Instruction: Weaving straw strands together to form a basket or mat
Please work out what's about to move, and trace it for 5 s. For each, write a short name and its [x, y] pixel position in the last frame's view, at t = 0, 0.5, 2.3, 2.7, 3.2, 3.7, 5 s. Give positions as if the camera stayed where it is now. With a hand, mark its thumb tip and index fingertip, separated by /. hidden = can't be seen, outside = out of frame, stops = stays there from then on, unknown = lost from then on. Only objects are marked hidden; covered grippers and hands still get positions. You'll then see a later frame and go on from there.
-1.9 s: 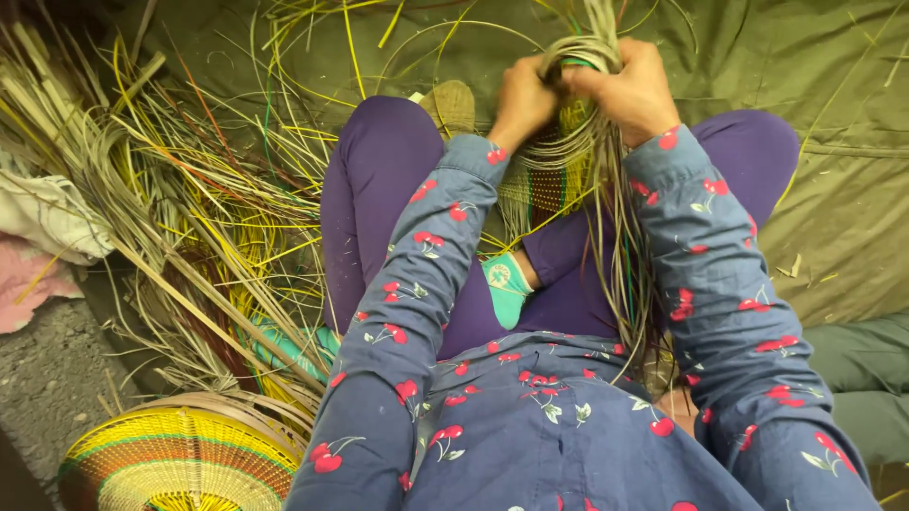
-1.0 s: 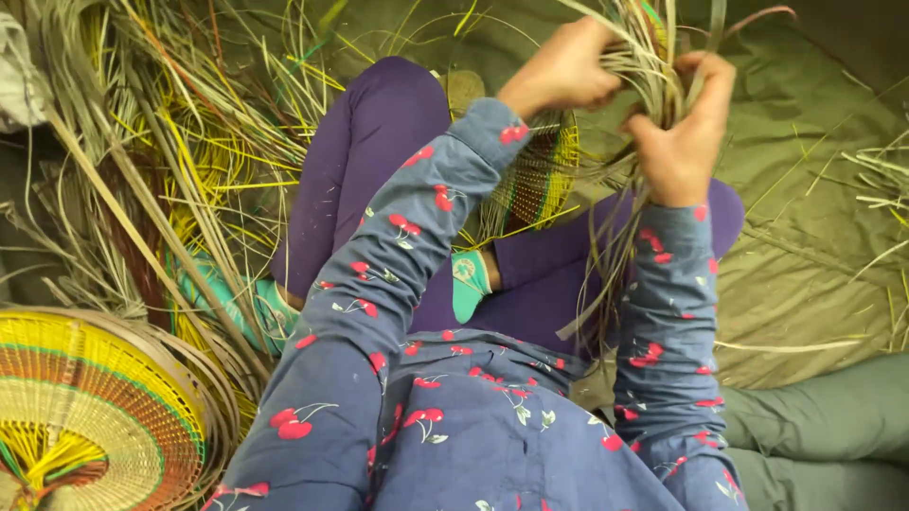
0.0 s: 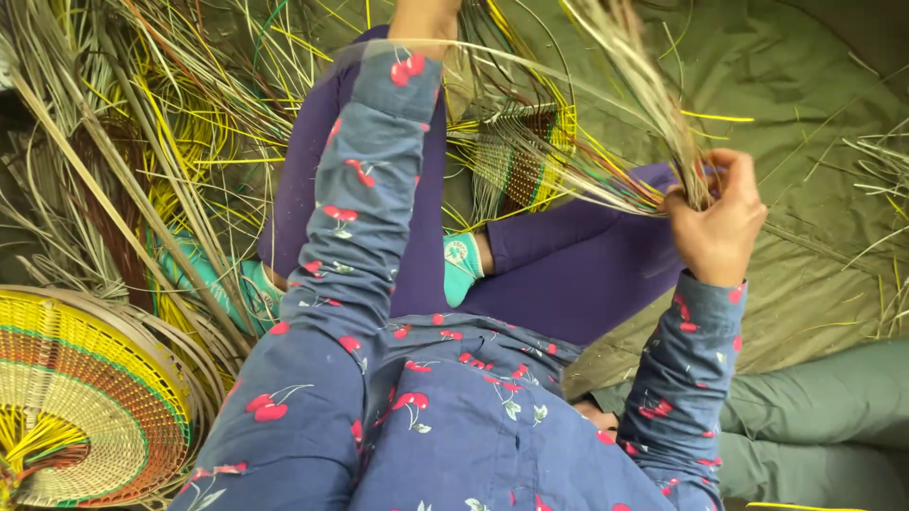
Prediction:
partly woven straw piece with long loose ends: [523, 159] [536, 168] [528, 146] [527, 151] [534, 172] stops
left hand: [676, 70]/[694, 43] [644, 82]/[663, 60] [483, 3]/outside [565, 154]/[575, 122] [552, 134]/[562, 120] [542, 131]/[558, 115] [559, 125]/[575, 112]
right hand: [678, 187]/[703, 161] [759, 142]/[775, 138] [579, 232]/[568, 202] [562, 260]/[555, 259] [580, 106]/[567, 94] [570, 103]/[563, 94] [740, 92]/[723, 110]

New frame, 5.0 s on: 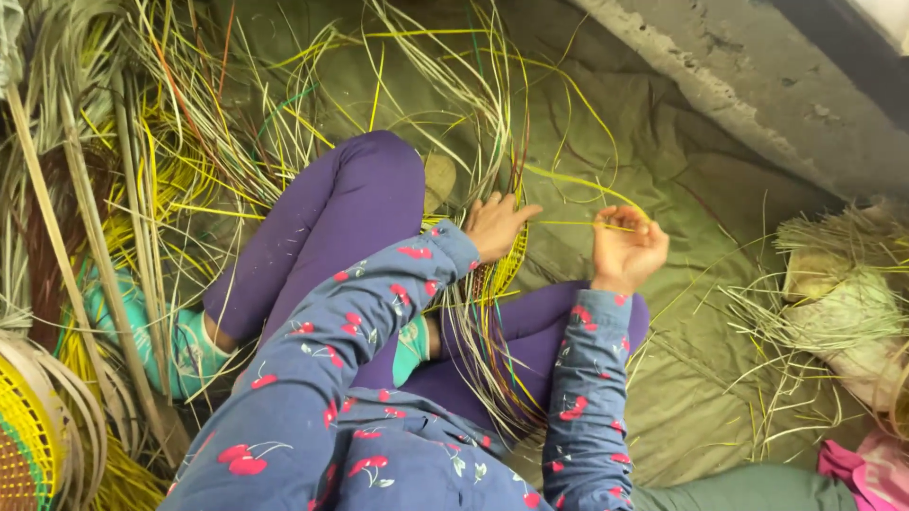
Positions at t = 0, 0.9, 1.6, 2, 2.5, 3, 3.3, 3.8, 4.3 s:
long yellow straw strand: [582, 223] [513, 214] [536, 154] [679, 218] [636, 191] [585, 140] [610, 219] [546, 223] [645, 210]
left hand: [518, 223]/[531, 216] [497, 206]/[494, 208] [518, 200]/[516, 202] [527, 210]/[536, 202] [525, 208]/[514, 221] [519, 208]/[512, 214] [515, 195]/[521, 197] [526, 196]/[526, 198] [549, 222]/[557, 220]
right hand: [655, 224]/[643, 236] [526, 214]/[523, 206] [529, 209]/[528, 208] [724, 218]/[737, 228] [667, 201]/[678, 199] [521, 212]/[523, 205] [520, 206]/[527, 209] [567, 217]/[578, 213] [701, 221]/[722, 215]

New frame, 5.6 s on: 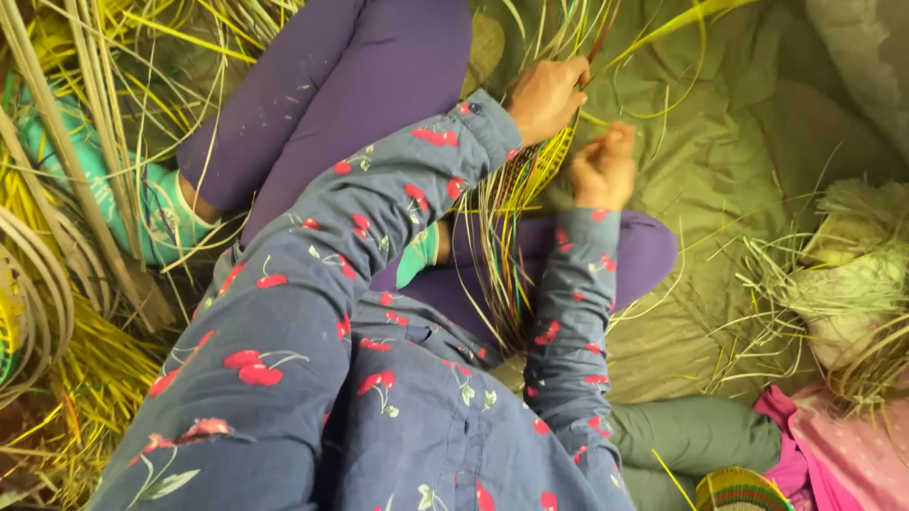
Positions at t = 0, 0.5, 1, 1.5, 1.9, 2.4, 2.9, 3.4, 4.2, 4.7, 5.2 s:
partly woven straw piece with long loose ends: [531, 162] [535, 173] [523, 167] [527, 163] [523, 162] [517, 154] [511, 160] [528, 168] [512, 166] [518, 154] [513, 165]
long yellow straw strand: [653, 35] [733, 131] [558, 124] [563, 125] [540, 116] [538, 116] [617, 17] [674, 120] outside [534, 116] [534, 116]
left hand: [579, 100]/[581, 92] [586, 122]/[571, 138] [551, 121]/[535, 119] [555, 107]/[538, 130] [514, 93]/[494, 83] [491, 84]/[502, 83] [559, 87]/[540, 92] [574, 131]/[585, 125] [488, 94]/[483, 79] [505, 108]/[511, 71] [476, 118]/[482, 92]
right hand: [600, 148]/[618, 128] [771, 151]/[789, 158] [577, 120]/[570, 119] [595, 121]/[592, 115] [573, 106]/[570, 95] [573, 128]/[571, 120] [575, 124]/[583, 122] [725, 155]/[754, 145] [502, 102]/[497, 93] [504, 79]/[501, 77] [496, 97]/[487, 91]

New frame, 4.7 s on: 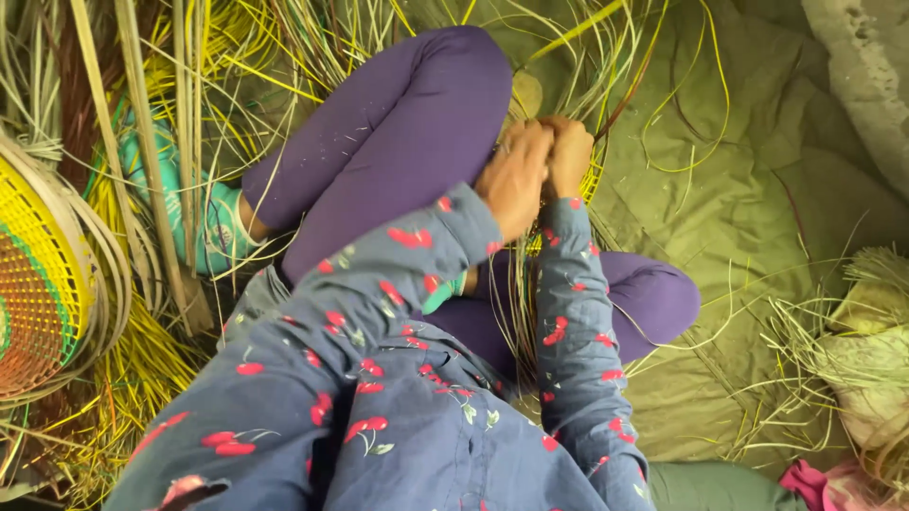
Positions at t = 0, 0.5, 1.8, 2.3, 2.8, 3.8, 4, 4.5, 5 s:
partly woven straw piece with long loose ends: [547, 199] [542, 207] [561, 198] [562, 191] [537, 199] [525, 201] [524, 204] [521, 205] [521, 213]
left hand: [539, 157]/[548, 125] [510, 162]/[518, 140] [560, 110]/[589, 64] unknown
right hand: [539, 130]/[536, 128] [530, 145]/[522, 139] [510, 165]/[510, 159] [501, 162]/[498, 163] [586, 171]/[576, 149] [549, 165]/[551, 150] [538, 172]/[538, 148] [543, 171]/[541, 155] [538, 152]/[541, 137]

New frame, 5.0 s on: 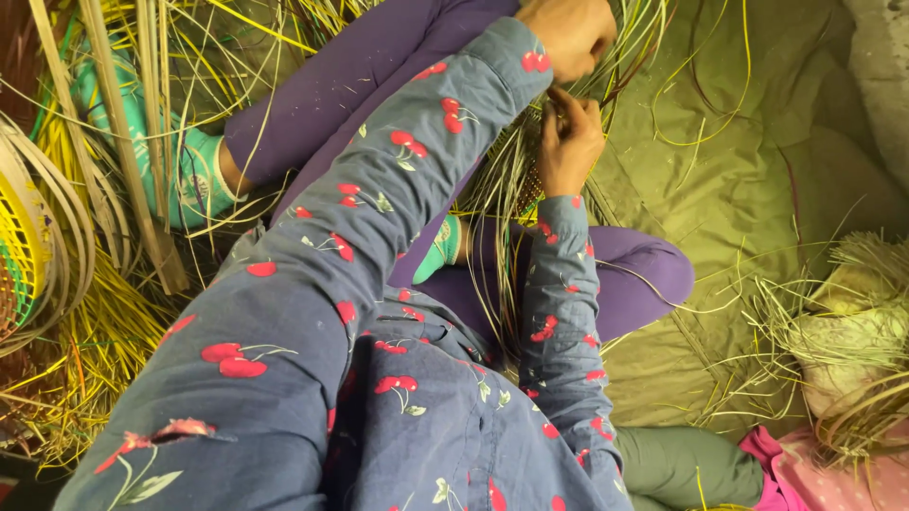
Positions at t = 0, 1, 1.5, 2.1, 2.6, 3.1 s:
partly woven straw piece with long loose ends: [525, 173] [536, 188] [559, 164] [536, 186] [530, 189] [553, 173]
left hand: [574, 53]/[588, 65] [565, 107]/[558, 105] [564, 91]/[565, 88] [553, 95]/[553, 89] [548, 109]/[544, 100] [548, 101]/[543, 100]
right hand: [548, 105]/[553, 87] [567, 129]/[564, 128] [520, 142]/[526, 154] [573, 75]/[568, 71] [543, 103]/[544, 103] [519, 138]/[525, 138]

